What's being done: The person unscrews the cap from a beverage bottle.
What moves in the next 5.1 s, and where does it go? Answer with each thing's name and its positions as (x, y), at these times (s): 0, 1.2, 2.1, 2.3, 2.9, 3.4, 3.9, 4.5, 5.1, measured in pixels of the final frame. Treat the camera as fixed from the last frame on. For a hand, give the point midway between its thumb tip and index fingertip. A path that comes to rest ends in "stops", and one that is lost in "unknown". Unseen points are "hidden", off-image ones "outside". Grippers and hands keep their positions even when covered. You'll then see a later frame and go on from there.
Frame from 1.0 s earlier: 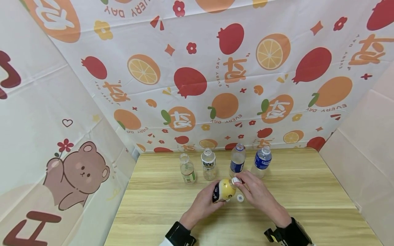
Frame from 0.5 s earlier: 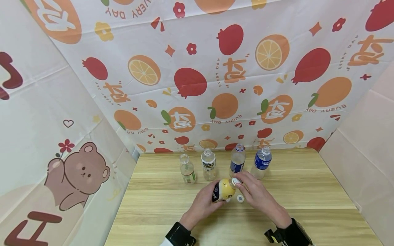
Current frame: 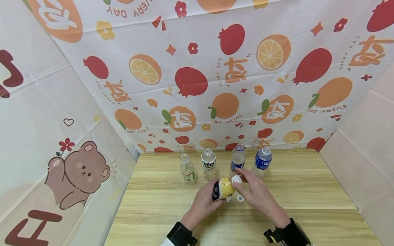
white bottle cap: (237, 180) (238, 180) (239, 180) (239, 181) (239, 181) (240, 181) (245, 179) (264, 183) (274, 190)
left hand: (221, 194) (222, 194) (222, 194) (223, 194) (223, 194) (222, 194) (220, 193) (216, 193) (213, 193)
right hand: (233, 179) (235, 182) (236, 183) (236, 184) (236, 183) (236, 184) (241, 182) (261, 185) (272, 193)

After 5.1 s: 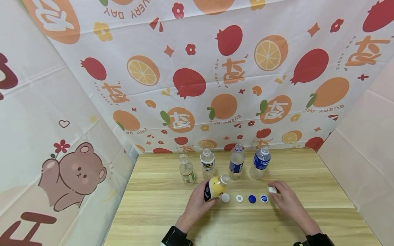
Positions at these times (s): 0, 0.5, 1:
white bottle cap: (273, 190) (274, 198) (274, 199)
right hand: (271, 193) (273, 202) (273, 203)

